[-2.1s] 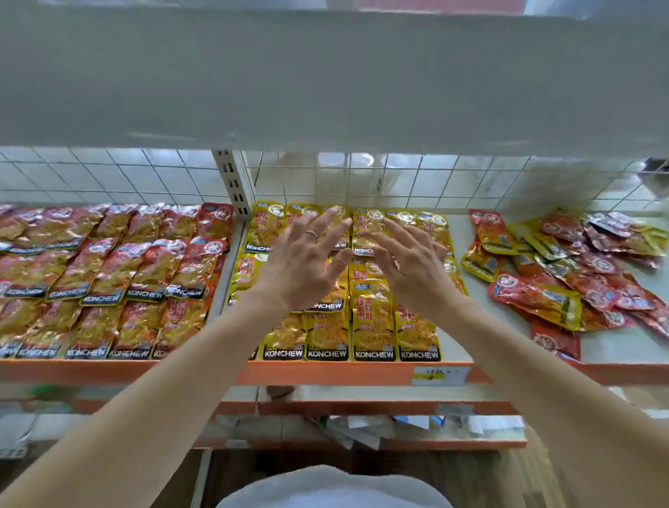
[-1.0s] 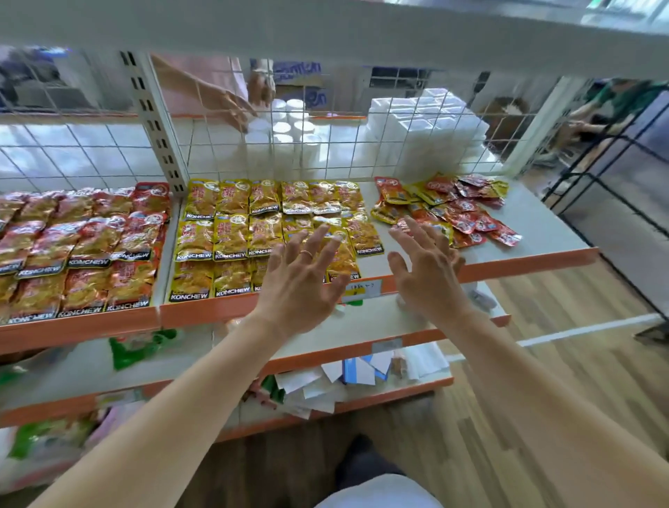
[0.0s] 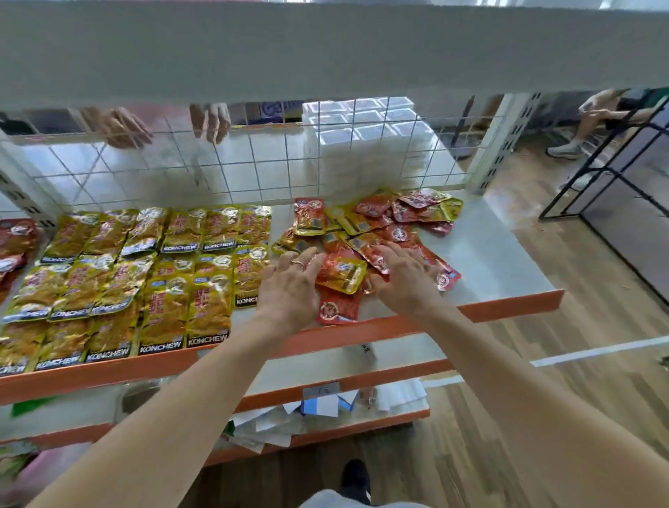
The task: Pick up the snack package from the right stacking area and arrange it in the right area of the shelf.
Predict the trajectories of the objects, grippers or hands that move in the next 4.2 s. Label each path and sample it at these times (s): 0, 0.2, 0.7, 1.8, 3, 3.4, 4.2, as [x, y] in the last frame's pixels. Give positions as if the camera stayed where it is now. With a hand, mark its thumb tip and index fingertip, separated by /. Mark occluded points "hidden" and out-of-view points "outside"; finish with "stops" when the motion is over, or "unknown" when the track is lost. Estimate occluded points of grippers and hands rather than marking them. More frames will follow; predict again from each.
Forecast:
red KONCHEW snack packet: [326, 268] [326, 271] [303, 259] [106, 320] outside outside outside
red KONCHEW snack packet: [374, 251] [370, 245] [378, 243] [209, 317] [41, 341] outside outside
left hand: [312, 287]/[321, 250] [318, 279]/[329, 255] [297, 262]/[293, 257] [88, 303]/[86, 304] outside outside outside
right hand: [371, 275]/[378, 245] [373, 268]/[377, 248] [394, 253]/[384, 240] [214, 297]/[210, 291] [41, 331]/[47, 324] outside outside

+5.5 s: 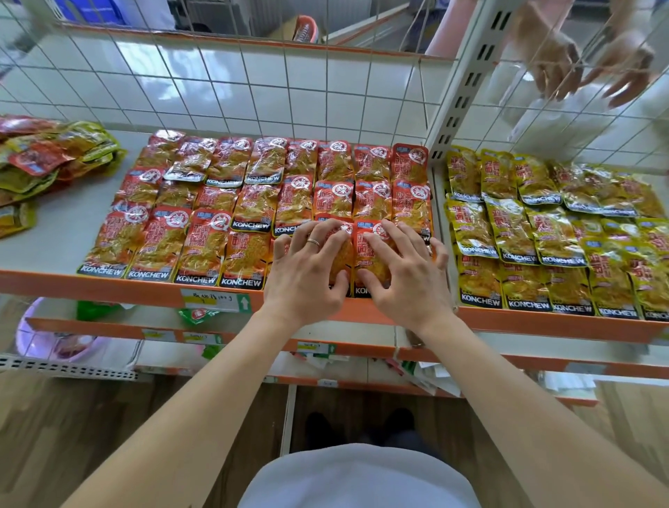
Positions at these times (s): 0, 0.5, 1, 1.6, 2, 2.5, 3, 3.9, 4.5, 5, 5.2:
red KONCHEW snack packet: [334, 255] [337, 257] [338, 254] [376, 261] stops
red KONCHEW snack packet: [369, 255] [370, 257] [370, 257] [412, 269] stops
left hand: [343, 275]/[343, 235] [344, 276]/[343, 235] [344, 275]/[341, 235] [399, 287]/[389, 245] [635, 343]/[604, 282] outside outside outside outside outside outside
right hand: [361, 270]/[368, 232] [358, 277]/[367, 233] [357, 277]/[373, 230] [437, 278]/[441, 230] outside outside outside outside outside outside outside

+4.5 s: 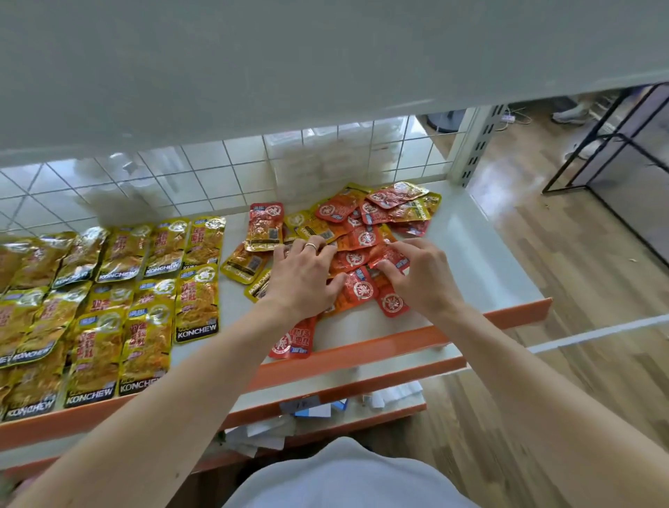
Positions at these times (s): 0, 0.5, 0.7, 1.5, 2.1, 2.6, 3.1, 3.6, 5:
red KONCHEW snack packet: [352, 289] [377, 266] [364, 262] [304, 281] [235, 308] [120, 349] outside outside outside
red KONCHEW snack packet: [391, 288] [395, 290] [395, 290] [409, 259] [312, 295] [194, 320] [70, 388] [14, 412] outside
left hand: [346, 271]/[334, 243] [380, 285]/[386, 255] [364, 254]/[369, 248] [301, 289]/[307, 275] [229, 310]/[237, 300] [109, 343]/[102, 318] outside outside outside
right hand: [382, 263]/[394, 245] [408, 274]/[405, 260] [425, 254]/[412, 239] [425, 258]/[424, 251] [314, 286]/[311, 277] [189, 318]/[194, 294] [67, 380]/[76, 360] [11, 408]/[18, 384] outside

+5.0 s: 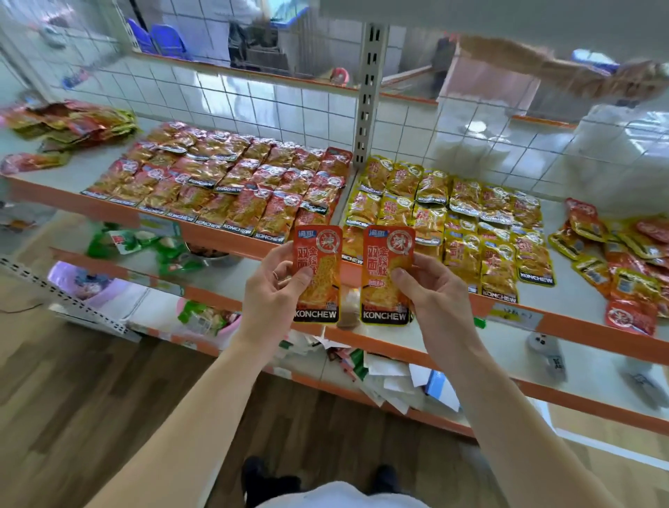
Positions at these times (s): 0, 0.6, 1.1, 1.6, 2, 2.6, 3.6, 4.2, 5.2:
red KONCHEW snack packet: [317, 273] [181, 266] [171, 247] [184, 225] [176, 206] [105, 154] [127, 124] [142, 123] [144, 125]
red KONCHEW snack packet: [387, 275] [274, 264] [253, 247] [248, 221] [243, 211] [170, 175] [164, 142] [155, 145] [134, 159]
left hand: [310, 266]/[308, 241] [172, 259]/[160, 233] [159, 238]/[152, 210] [170, 215]/[166, 193] [163, 196]/[158, 176] [96, 148]/[88, 124] [115, 116]/[118, 115] [132, 111]/[133, 111] [100, 120]/[114, 119]
right hand: [392, 270]/[398, 253] [249, 261]/[258, 249] [230, 239]/[238, 228] [232, 208]/[237, 199] [225, 196]/[230, 189] [145, 157]/[150, 151] [139, 124]/[147, 122] [130, 126]/[138, 124] [113, 134]/[128, 125]

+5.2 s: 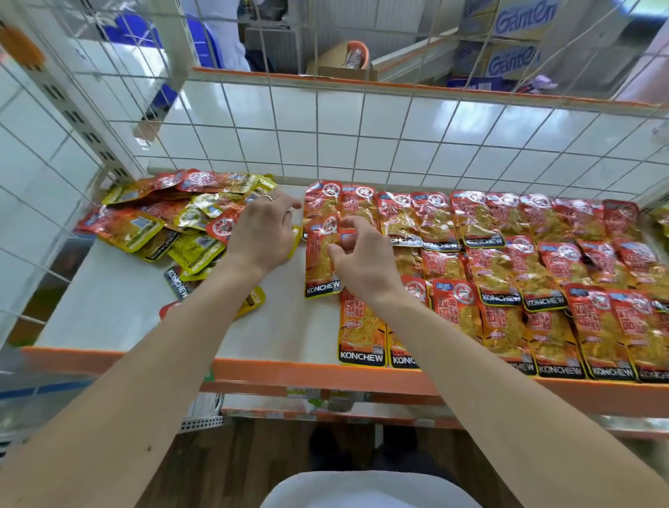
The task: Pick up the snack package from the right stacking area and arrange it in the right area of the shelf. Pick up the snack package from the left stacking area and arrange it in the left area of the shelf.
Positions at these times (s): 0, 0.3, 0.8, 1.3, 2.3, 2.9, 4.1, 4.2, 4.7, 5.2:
red KONCHEW snack packet: [322, 257] [320, 263] [322, 268] [317, 240] [314, 258] stops
red KONCHEW snack packet: [224, 225] [224, 225] [224, 225] [224, 225] [224, 225] [224, 225] [249, 221] [261, 207] [316, 227] [315, 299]
yellow KONCHEW snack packet: hidden hidden hidden hidden hidden hidden [221, 220] [210, 219] [218, 258] [246, 294]
left hand: [283, 214]/[295, 206] [320, 238]/[318, 211] [330, 231]/[330, 201] [370, 288]/[371, 258] [322, 290]/[300, 260] [216, 296]/[179, 269] [217, 212]/[212, 205] [209, 207]/[208, 202] [204, 204]/[212, 215] [245, 286]/[247, 272]
right hand: [331, 241]/[340, 218] [344, 234]/[342, 225] [342, 239]/[345, 209] [394, 254]/[388, 218] [364, 273]/[351, 221] [286, 265]/[245, 219] [269, 227]/[253, 213] [275, 219]/[266, 208] [311, 228]/[311, 213] [311, 291]/[317, 282]

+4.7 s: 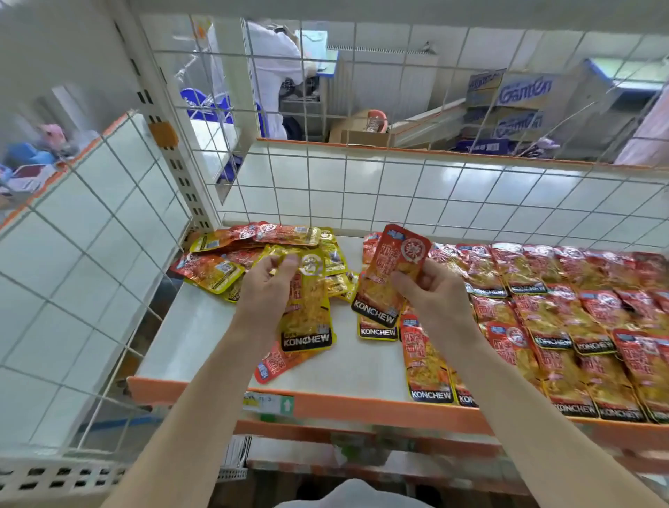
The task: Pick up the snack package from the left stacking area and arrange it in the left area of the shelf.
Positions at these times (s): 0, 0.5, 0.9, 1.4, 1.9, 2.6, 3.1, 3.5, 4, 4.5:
red KONCHEW snack packet: [390, 274] [387, 339] [381, 349] [378, 355] [387, 355] [387, 355] [387, 355] hidden hidden hidden
yellow KONCHEW snack packet: [305, 300] [326, 333] [330, 345] [329, 347] [349, 338] outside outside outside outside outside
left hand: [298, 254]/[301, 263] [325, 325]/[328, 313] [330, 336]/[330, 323] [329, 337]/[331, 324] [350, 329]/[348, 314] outside outside outside outside outside
right hand: [390, 275]/[391, 263] [386, 331]/[393, 323] [381, 341]/[395, 328] [361, 367]/[366, 322] [397, 350]/[399, 314] outside outside outside outside outside

